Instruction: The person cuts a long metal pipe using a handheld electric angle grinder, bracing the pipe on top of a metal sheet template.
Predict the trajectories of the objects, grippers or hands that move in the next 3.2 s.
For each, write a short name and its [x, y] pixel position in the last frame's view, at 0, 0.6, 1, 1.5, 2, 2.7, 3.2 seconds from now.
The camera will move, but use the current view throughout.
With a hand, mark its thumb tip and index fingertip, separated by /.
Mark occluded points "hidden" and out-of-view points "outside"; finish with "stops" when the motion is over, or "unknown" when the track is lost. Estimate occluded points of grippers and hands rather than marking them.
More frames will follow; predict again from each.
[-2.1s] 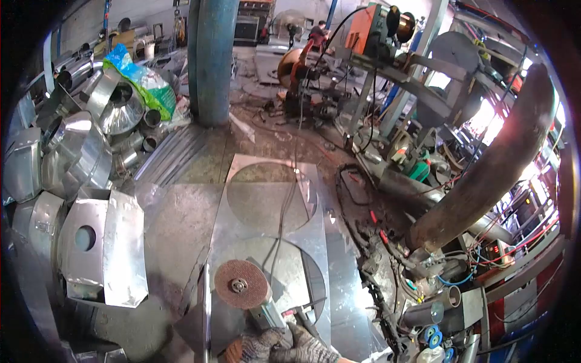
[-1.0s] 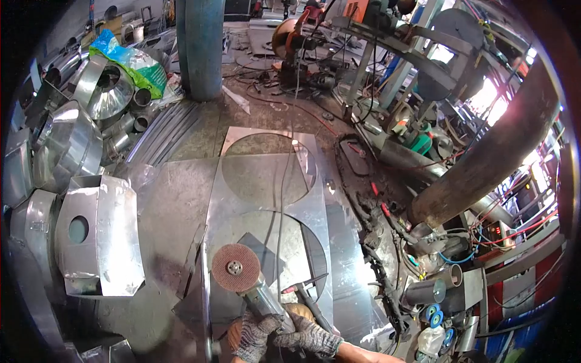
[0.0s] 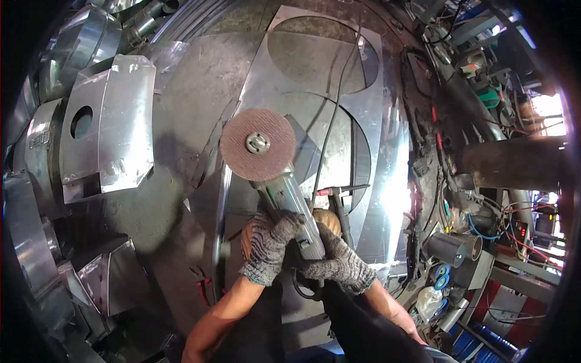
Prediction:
grey electric angle grinder: [282, 195] [271, 198] [261, 204] [225, 209] [206, 206] [246, 196] [244, 210]
left hand: [297, 217]/[290, 198] [285, 220]/[277, 201] [261, 221]/[265, 203] [196, 214]/[235, 184] [178, 219]/[204, 185] [255, 216]/[252, 197] [260, 229]/[255, 200]
right hand: [303, 271]/[304, 224] [301, 265]/[302, 224] [308, 281]/[301, 229] [319, 305]/[305, 282] [318, 268]/[318, 248] [293, 277]/[288, 231] [286, 278]/[292, 226]

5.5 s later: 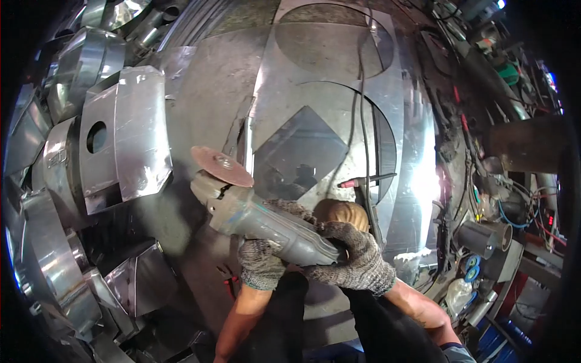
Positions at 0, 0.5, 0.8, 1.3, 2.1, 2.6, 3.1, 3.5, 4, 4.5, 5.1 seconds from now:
grey electric angle grinder: [257, 222] [260, 225] [261, 222] [295, 198] [316, 181] [356, 174] [409, 165] [436, 172] [443, 176] stops
left hand: [264, 227]/[276, 211] [240, 227]/[257, 210] [254, 228]/[265, 210] [321, 223]/[306, 204] [338, 221]/[307, 203] unknown
right hand: [315, 274]/[324, 229] [315, 280]/[318, 224] [318, 272]/[321, 226] [308, 238]/[333, 202] [321, 224]/[340, 196] unknown

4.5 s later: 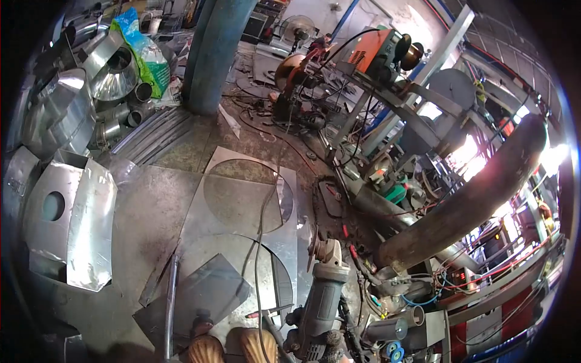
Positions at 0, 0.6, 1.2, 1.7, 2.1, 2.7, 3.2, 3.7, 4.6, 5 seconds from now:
grey electric angle grinder: [320, 296] [320, 296] [317, 295] [306, 297] [215, 313] [207, 329] [201, 323] [228, 316] [232, 308] [223, 314]

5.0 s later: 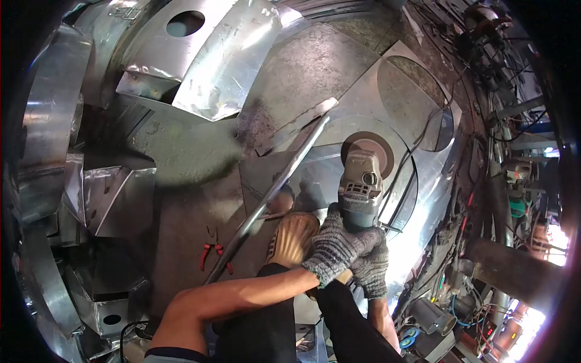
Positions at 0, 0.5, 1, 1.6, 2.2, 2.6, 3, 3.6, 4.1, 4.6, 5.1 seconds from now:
grey electric angle grinder: [360, 207] [345, 202] [351, 198] [386, 216] [386, 220] [369, 231] [371, 224] [361, 223] [367, 213] [366, 209] [370, 213]
long shiny metal pipe: [266, 200] [266, 200] [266, 200] [277, 197] [289, 188] [288, 195] [294, 190] [296, 189] [292, 190] [288, 191] [285, 192]
left hand: [374, 235]/[351, 211] [370, 228]/[352, 219] [348, 221]/[333, 210] [270, 209]/[263, 193] [293, 196]/[295, 177] [259, 211]/[251, 192] [280, 206]/[272, 187] [281, 204]/[272, 188] [280, 203]/[271, 187] stops
right hand: [345, 248]/[365, 230] [336, 245]/[357, 222] [342, 241]/[346, 230] [385, 245]/[368, 239] [393, 244]/[376, 247] [383, 252]/[360, 258] [386, 244]/[363, 252] [379, 242]/[359, 246] [387, 231]/[362, 241] [387, 223]/[358, 235] [378, 238]/[361, 242]

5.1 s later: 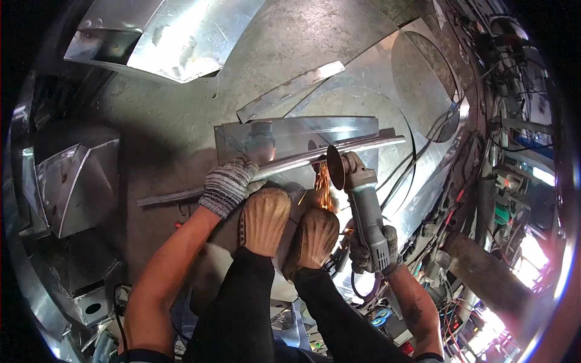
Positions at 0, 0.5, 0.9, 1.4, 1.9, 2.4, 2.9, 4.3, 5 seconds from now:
grey electric angle grinder: [366, 205] [366, 204] [365, 203] [368, 197] stops
long shiny metal pipe: [271, 169] [265, 172] [264, 172] [262, 171] [261, 172] [261, 173] [262, 169] [267, 168] [258, 171]
left hand: [261, 183]/[250, 165] [261, 183]/[249, 164] [260, 182]/[250, 160] [246, 173]/[254, 155] [255, 179]/[252, 156] [250, 177]/[252, 160] [246, 171]/[252, 157] [258, 181]/[255, 155] [262, 179]/[253, 163]
right hand: [372, 237]/[350, 233] [388, 225]/[351, 235] [390, 222]/[352, 235] [390, 219]/[356, 227] [394, 217]/[355, 228] [392, 215]/[356, 227] [394, 214]/[358, 225] [388, 216]/[357, 231] [383, 220]/[358, 233]

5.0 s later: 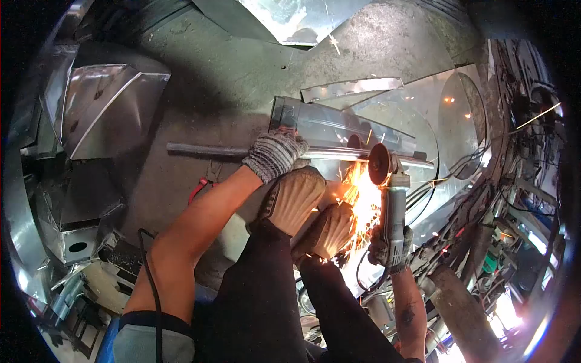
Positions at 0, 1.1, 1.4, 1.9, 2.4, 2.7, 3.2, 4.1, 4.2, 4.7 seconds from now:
left hand: [305, 160]/[298, 143] [299, 155]/[297, 143] [304, 159]/[297, 146] [302, 155]/[297, 142] [301, 151]/[297, 140] [295, 150]/[295, 142] [294, 149]/[297, 140] [298, 145]/[296, 139] stops
right hand: [402, 229]/[377, 235] [411, 227]/[376, 232] [410, 227]/[376, 229] [404, 229]/[374, 226] [402, 224]/[381, 225] [401, 225]/[379, 232] [400, 221]/[382, 228] [410, 231]/[381, 243] [410, 227]/[379, 238] [408, 222]/[377, 222]

